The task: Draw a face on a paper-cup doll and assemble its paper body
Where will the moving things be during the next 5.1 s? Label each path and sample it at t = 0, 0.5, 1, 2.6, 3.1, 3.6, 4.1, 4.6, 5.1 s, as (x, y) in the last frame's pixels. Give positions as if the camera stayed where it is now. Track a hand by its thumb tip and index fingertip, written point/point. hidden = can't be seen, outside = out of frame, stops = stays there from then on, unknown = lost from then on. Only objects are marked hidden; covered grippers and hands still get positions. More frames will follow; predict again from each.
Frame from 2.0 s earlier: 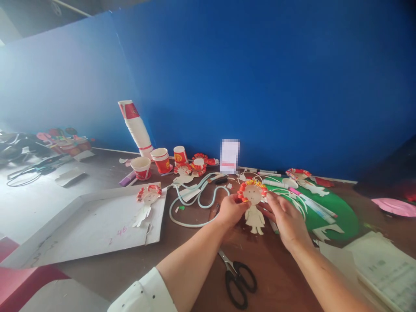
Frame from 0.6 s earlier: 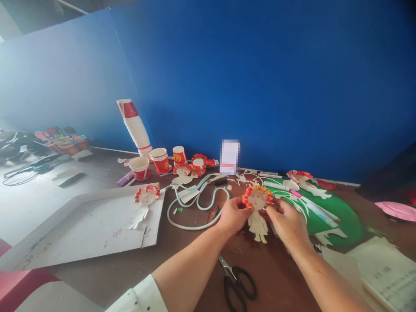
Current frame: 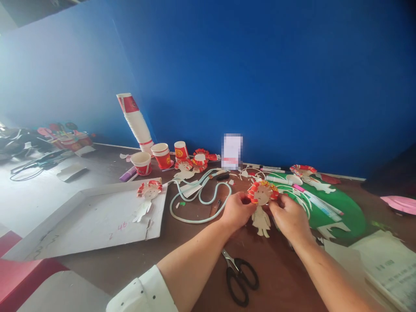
left hand: (256, 205)/(255, 203) (254, 201)/(252, 202) (255, 203)/(254, 203) (258, 204)/(255, 205) (261, 201)/(256, 201) (258, 199)/(254, 198) (256, 197)/(253, 197) (255, 199)/(254, 198) (258, 201)/(256, 199)
right hand: (270, 200)/(268, 200) (266, 196)/(267, 192) (266, 195)/(269, 192) (270, 194)/(273, 190) (259, 199)/(257, 192) (259, 201)/(260, 193) (257, 202)/(259, 197) (257, 200)/(257, 195) (260, 199)/(260, 193)

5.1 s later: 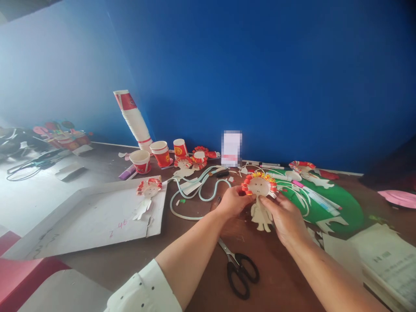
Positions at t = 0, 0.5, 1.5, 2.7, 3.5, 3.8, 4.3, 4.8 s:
paper-cup doll with red and yellow curled hair: (260, 197) (263, 194) (262, 195) (252, 191) (255, 192) (255, 192) (257, 191) (259, 192)
left hand: (258, 196)/(256, 194) (260, 195)/(255, 194) (260, 195)/(255, 197) (252, 187)/(246, 191) (257, 190)/(253, 194) (257, 191)/(253, 195) (258, 191)/(254, 193) (257, 191)/(254, 191)
right hand: (260, 194)/(260, 189) (262, 194)/(262, 189) (260, 193)/(263, 191) (253, 199)/(256, 192) (259, 194)/(257, 193) stops

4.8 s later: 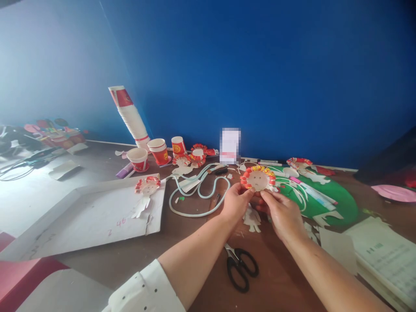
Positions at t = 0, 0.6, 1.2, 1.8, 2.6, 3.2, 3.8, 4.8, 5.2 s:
paper-cup doll with red and yellow curled hair: (257, 188) (254, 190) (250, 189) (248, 190) (253, 189) (246, 189) (251, 187) stops
left hand: (256, 188)/(253, 187) (259, 189)/(254, 189) (258, 187)/(251, 188) (256, 187)/(251, 191) (256, 190)/(255, 189) (254, 192)/(249, 192) (257, 185)/(250, 193) (258, 186)/(252, 198) (256, 187)/(253, 188)

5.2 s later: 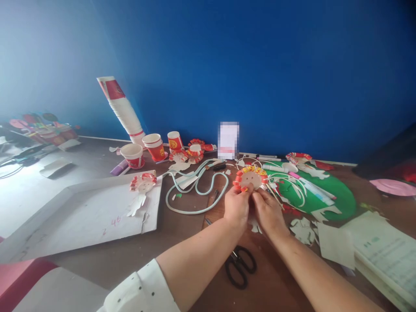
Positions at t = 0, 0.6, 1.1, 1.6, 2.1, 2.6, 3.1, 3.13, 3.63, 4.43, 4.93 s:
left hand: (255, 183)/(252, 184) (253, 183)/(248, 185) (252, 183)/(249, 186) (255, 182)/(249, 191) (255, 182)/(251, 193) (258, 186)/(257, 192) (259, 187)/(257, 190) (259, 187)/(256, 190) (255, 184)/(250, 190) stops

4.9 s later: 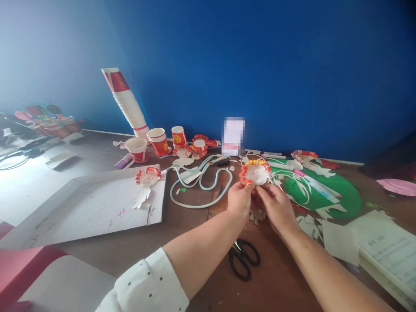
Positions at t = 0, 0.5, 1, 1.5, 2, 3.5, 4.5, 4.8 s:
left hand: (257, 181)/(254, 185) (259, 179)/(253, 186) (258, 181)/(254, 186) (257, 180)/(252, 185) (261, 180)/(255, 186) (255, 180)/(251, 183) (266, 179)/(260, 183) (259, 180)/(255, 185)

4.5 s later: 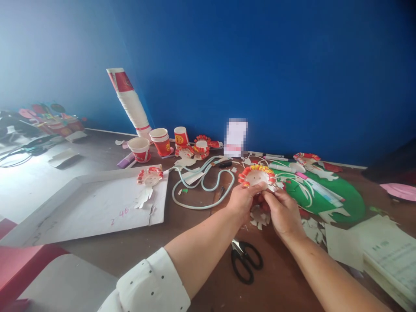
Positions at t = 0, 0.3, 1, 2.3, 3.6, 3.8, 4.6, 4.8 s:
left hand: (269, 181)/(263, 186) (262, 182)/(258, 187) (261, 183)/(260, 186) (264, 183)/(258, 188) (265, 181)/(260, 187) (262, 181)/(256, 186) (256, 185)/(255, 188) (256, 183)/(255, 187)
right hand: (262, 190)/(261, 197) (258, 191)/(256, 194) (259, 193)/(258, 195) (258, 192)/(256, 195) (262, 188)/(262, 194) (260, 188)/(259, 188) (256, 193)/(254, 194) (256, 192)/(255, 193)

